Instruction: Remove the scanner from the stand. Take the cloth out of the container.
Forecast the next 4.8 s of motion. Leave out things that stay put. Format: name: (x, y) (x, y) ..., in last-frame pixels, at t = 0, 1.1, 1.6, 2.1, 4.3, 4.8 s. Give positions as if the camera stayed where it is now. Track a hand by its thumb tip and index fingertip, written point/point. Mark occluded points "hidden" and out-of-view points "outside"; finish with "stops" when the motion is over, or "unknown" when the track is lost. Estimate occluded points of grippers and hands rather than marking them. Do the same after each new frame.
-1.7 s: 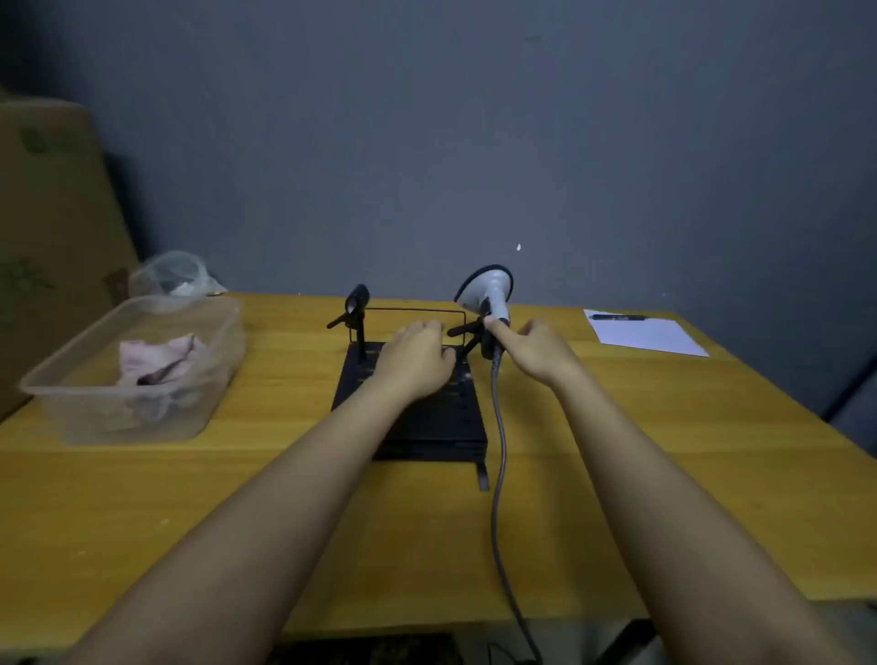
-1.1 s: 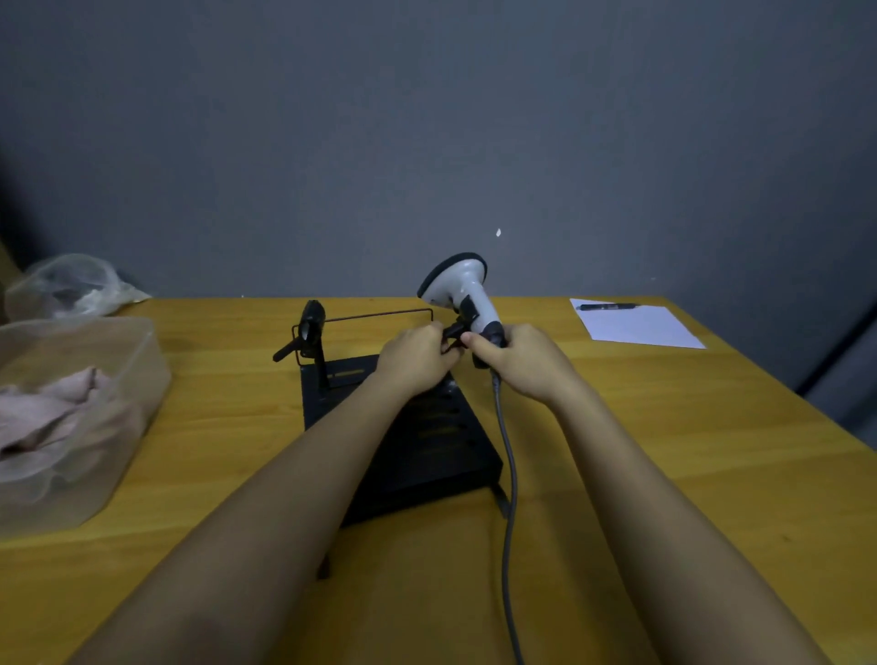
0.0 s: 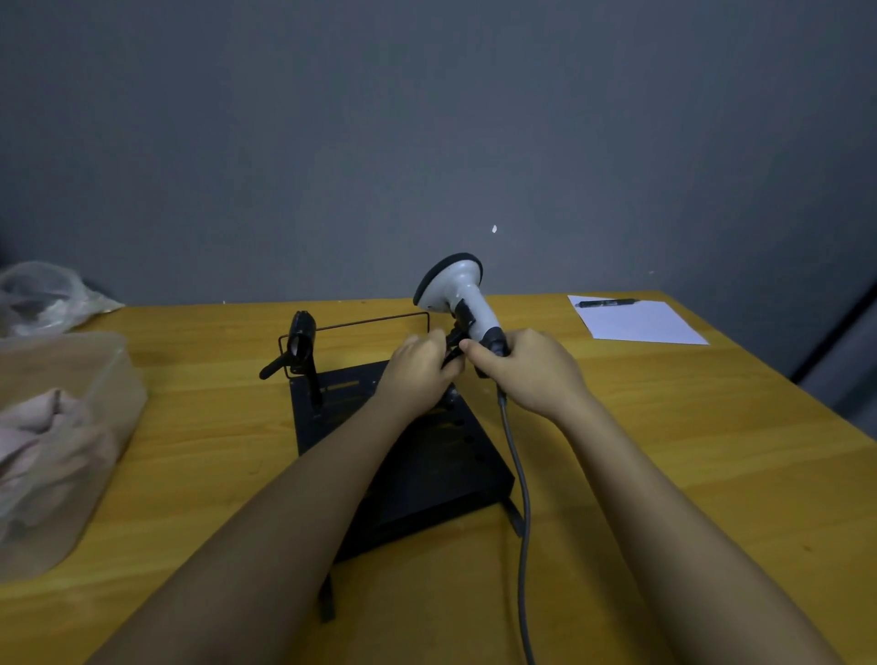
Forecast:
grey and black corded barcode scanner: (469, 302) (483, 272) (500, 258) (446, 272) (26, 357) (43, 303)
pink cloth: (37, 439) (37, 439) (37, 439) (37, 439) hidden outside
left hand: (461, 351)/(444, 357) (460, 353)/(447, 357) (462, 357)/(444, 361) (375, 333)/(362, 296) unknown
right hand: (462, 340)/(499, 374) (484, 319)/(509, 361) (502, 304)/(523, 352) (462, 338)/(478, 388) (67, 409)/(151, 419) (84, 355)/(156, 388)

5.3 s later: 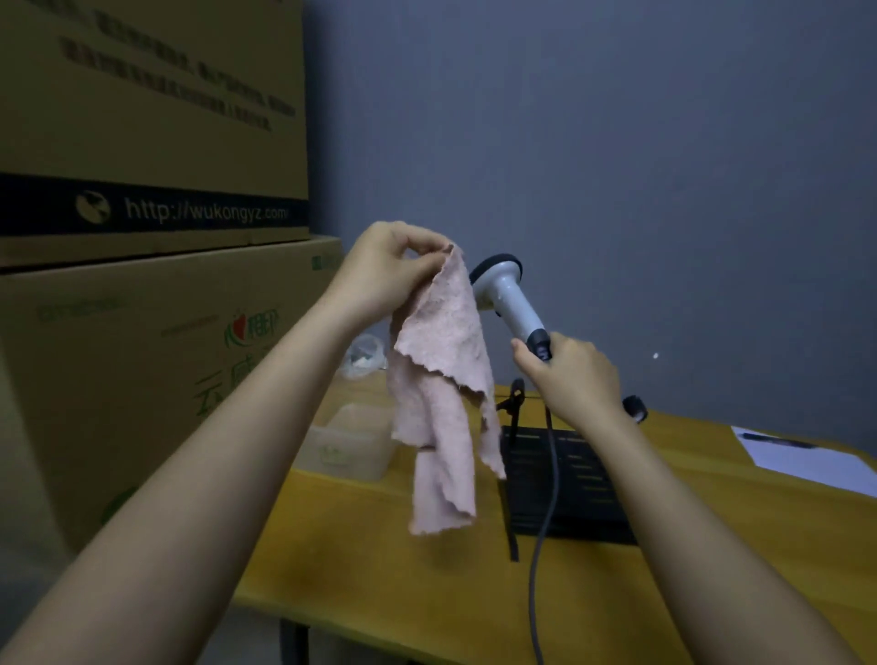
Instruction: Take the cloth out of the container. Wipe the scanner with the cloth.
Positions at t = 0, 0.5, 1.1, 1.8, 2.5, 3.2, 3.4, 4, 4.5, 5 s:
grey and black corded barcode scanner: (513, 303) (508, 428) (492, 436) (490, 426) (495, 394) (498, 383) (501, 383) (470, 417) (438, 427) (423, 429)
pink cloth: (443, 377) (438, 585) (468, 449) (475, 443) (468, 428) (486, 435) (495, 449) (441, 545) (441, 545) (462, 488)
left hand: (445, 251)/(458, 251) (449, 492)/(434, 513) (464, 415)/(476, 403) (485, 460)/(505, 412) (476, 448)/(500, 403) (484, 455)/(505, 410) (470, 438)/(495, 404) (495, 426)/(499, 454) (457, 462)/(450, 468) (428, 472)/(434, 470)
right hand: (518, 336)/(542, 367) (519, 461)/(549, 486) (505, 471)/(540, 493) (502, 466)/(538, 494) (512, 443)/(520, 475) (517, 433)/(517, 462) (521, 431)/(527, 462) (481, 465)/(515, 469) (487, 455)/(486, 463) (490, 477)/(496, 471)

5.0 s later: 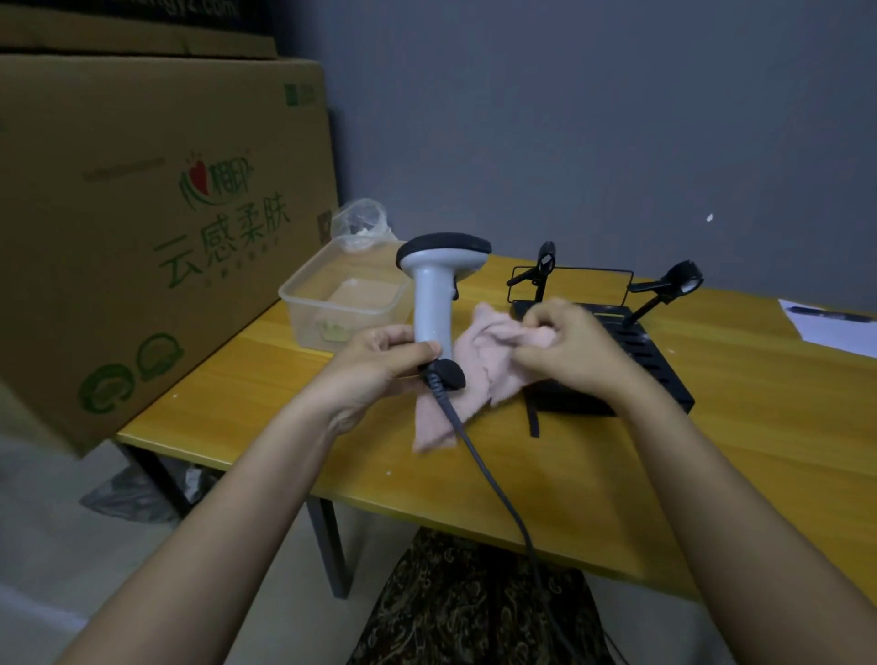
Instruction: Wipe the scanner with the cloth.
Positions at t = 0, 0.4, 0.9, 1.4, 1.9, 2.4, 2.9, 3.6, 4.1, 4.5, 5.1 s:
grey and black corded barcode scanner: (434, 296) (468, 287) (480, 281) (484, 274) (501, 272) (519, 267) (511, 269) (515, 256) (512, 243) (526, 267) (524, 284)
pink cloth: (482, 363) (492, 310) (537, 355) (538, 368) (527, 350) (534, 340) (528, 344) (547, 340) (543, 342) (552, 330) (564, 371)
left hand: (442, 346)/(448, 344) (475, 337)/(486, 339) (478, 327)/(495, 328) (473, 316)/(493, 320) (499, 322)/(516, 311) (517, 328)/(528, 300) (508, 333)/(517, 308) (489, 304)/(517, 301) (495, 306)/(517, 287) (512, 320)/(534, 310) (507, 330)/(531, 304)
right hand: (513, 351)/(521, 345) (484, 304)/(481, 266) (509, 320)/(496, 286) (515, 348)/(499, 309) (508, 298)/(501, 285) (536, 301)/(527, 260) (525, 326)/(497, 306) (542, 301)/(542, 283) (532, 308)/(522, 289) (544, 297)/(537, 282) (543, 301)/(536, 300)

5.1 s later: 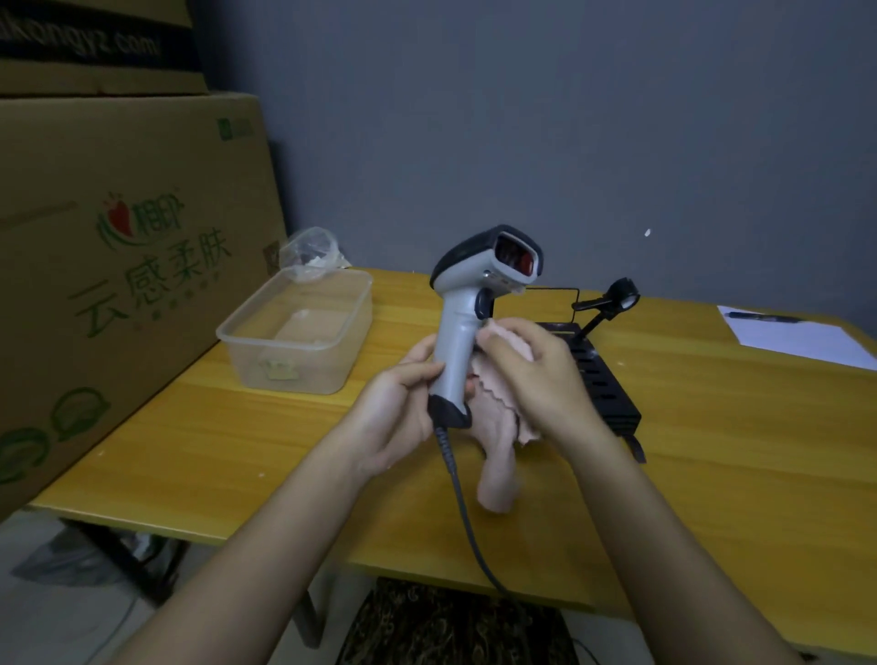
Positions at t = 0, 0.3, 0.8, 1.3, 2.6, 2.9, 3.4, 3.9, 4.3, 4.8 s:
grey and black corded barcode scanner: (462, 314) (456, 321) (451, 331) (450, 351) (448, 345) (448, 343) (445, 344) (450, 342) (448, 346) (441, 345)
pink cloth: (499, 404) (493, 401) (489, 412) (532, 302) (516, 303) (517, 291) (522, 343) (521, 309) (503, 311) (512, 304)
left hand: (447, 362)/(471, 333) (446, 335)/(466, 339) (454, 336)/(462, 342) (464, 360)/(464, 367) (464, 357)/(457, 365) (464, 357)/(455, 359) (465, 356)/(449, 360) (468, 358)/(451, 361) (469, 361)/(451, 368) (464, 363)/(447, 370)
right hand: (479, 331)/(475, 329) (460, 343)/(467, 324) (466, 352)/(462, 336) (521, 298)/(533, 261) (508, 301)/(491, 277) (513, 311)/(499, 289) (503, 292)/(494, 295) (505, 289)/(501, 279) (489, 303)/(486, 282) (494, 297)/(501, 293)

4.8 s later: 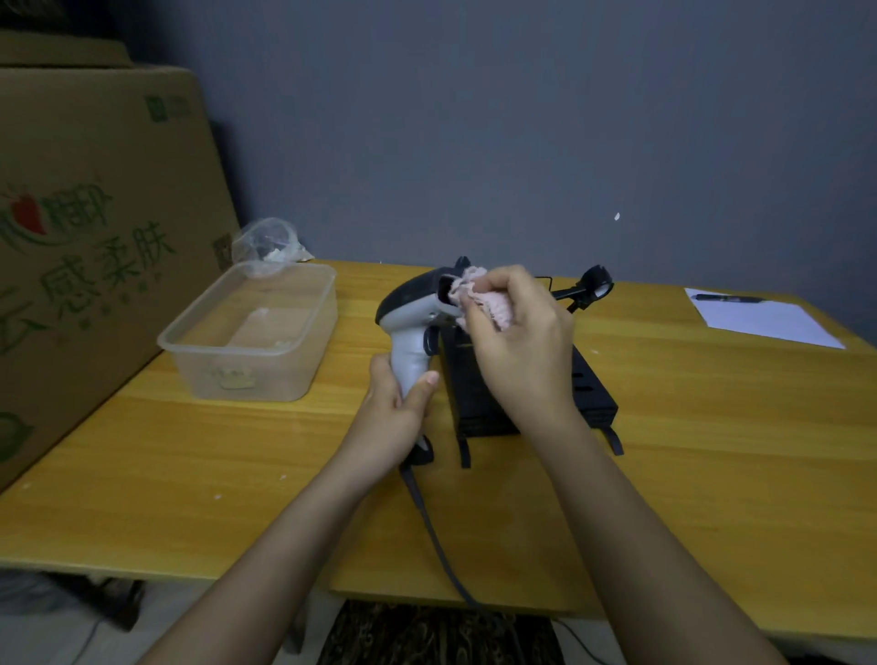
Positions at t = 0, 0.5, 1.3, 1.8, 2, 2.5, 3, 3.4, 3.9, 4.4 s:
pink cloth: (484, 302) (490, 300) (504, 292) (519, 304) (502, 329) (535, 332) (517, 319) (512, 300) (535, 347) (515, 292)
left hand: (435, 365)/(418, 374) (433, 363)/(419, 370) (442, 362)/(425, 365) (435, 367)/(418, 373) (436, 367)/(419, 372) (432, 364)/(420, 364) (443, 367)/(430, 366) (439, 370)/(417, 360) (444, 358)/(424, 353) (440, 362)/(417, 352)
right hand: (464, 294)/(472, 290) (476, 288)/(490, 292) (488, 278)/(509, 287) (496, 284)/(516, 292) (487, 300)/(502, 302) (522, 299)/(537, 307) (499, 307)/(501, 290) (508, 310)/(501, 304) (536, 305)/(519, 292) (511, 304)/(505, 296)

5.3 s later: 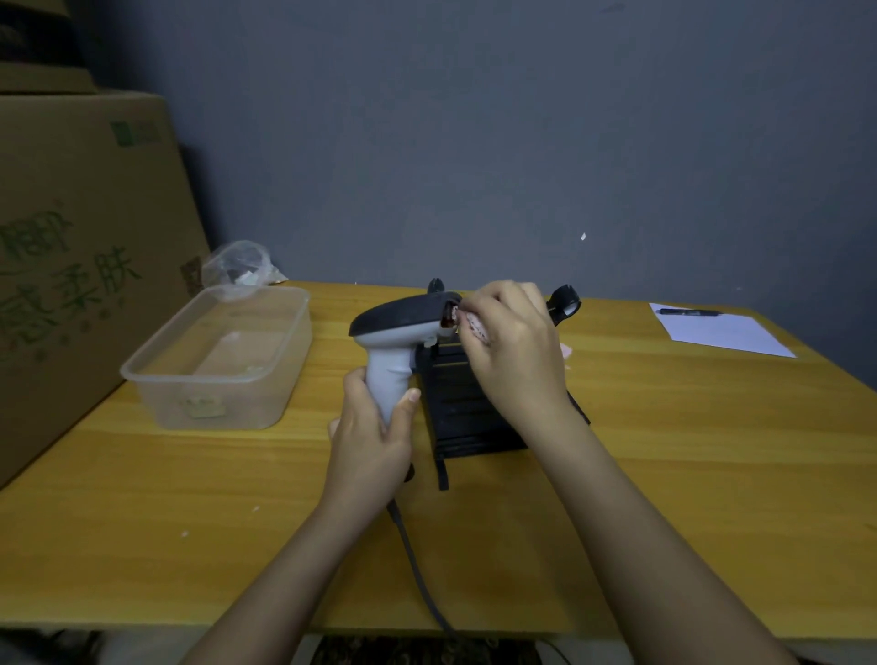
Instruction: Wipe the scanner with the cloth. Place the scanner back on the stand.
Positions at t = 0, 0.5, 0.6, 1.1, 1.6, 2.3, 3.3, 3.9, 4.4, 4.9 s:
grey and black corded barcode scanner: (391, 366) (397, 366) (399, 368) (400, 368) (390, 363) (361, 365) (457, 290) (602, 270) (612, 243) (594, 267)
pink cloth: (476, 326) (476, 338) (468, 339) (469, 321) (469, 326) (483, 383) (545, 409) (667, 386) (645, 385) (629, 387)
left hand: (413, 384)/(391, 375) (423, 384)/(403, 385) (425, 387)/(403, 394) (426, 390)/(405, 397) (411, 382)/(393, 376) (384, 374)/(364, 382) (463, 298)/(462, 296) (619, 288)/(586, 263) (610, 254)/(587, 242) (567, 337)/(553, 324)
right hand: (468, 312)/(468, 306) (459, 320)/(457, 315) (452, 321)/(448, 317) (452, 299)/(454, 304) (466, 317)/(468, 318) (476, 327)/(474, 321) (508, 325)/(494, 348) (607, 330)/(609, 330) (607, 284)/(617, 315) (589, 299)/(609, 328)

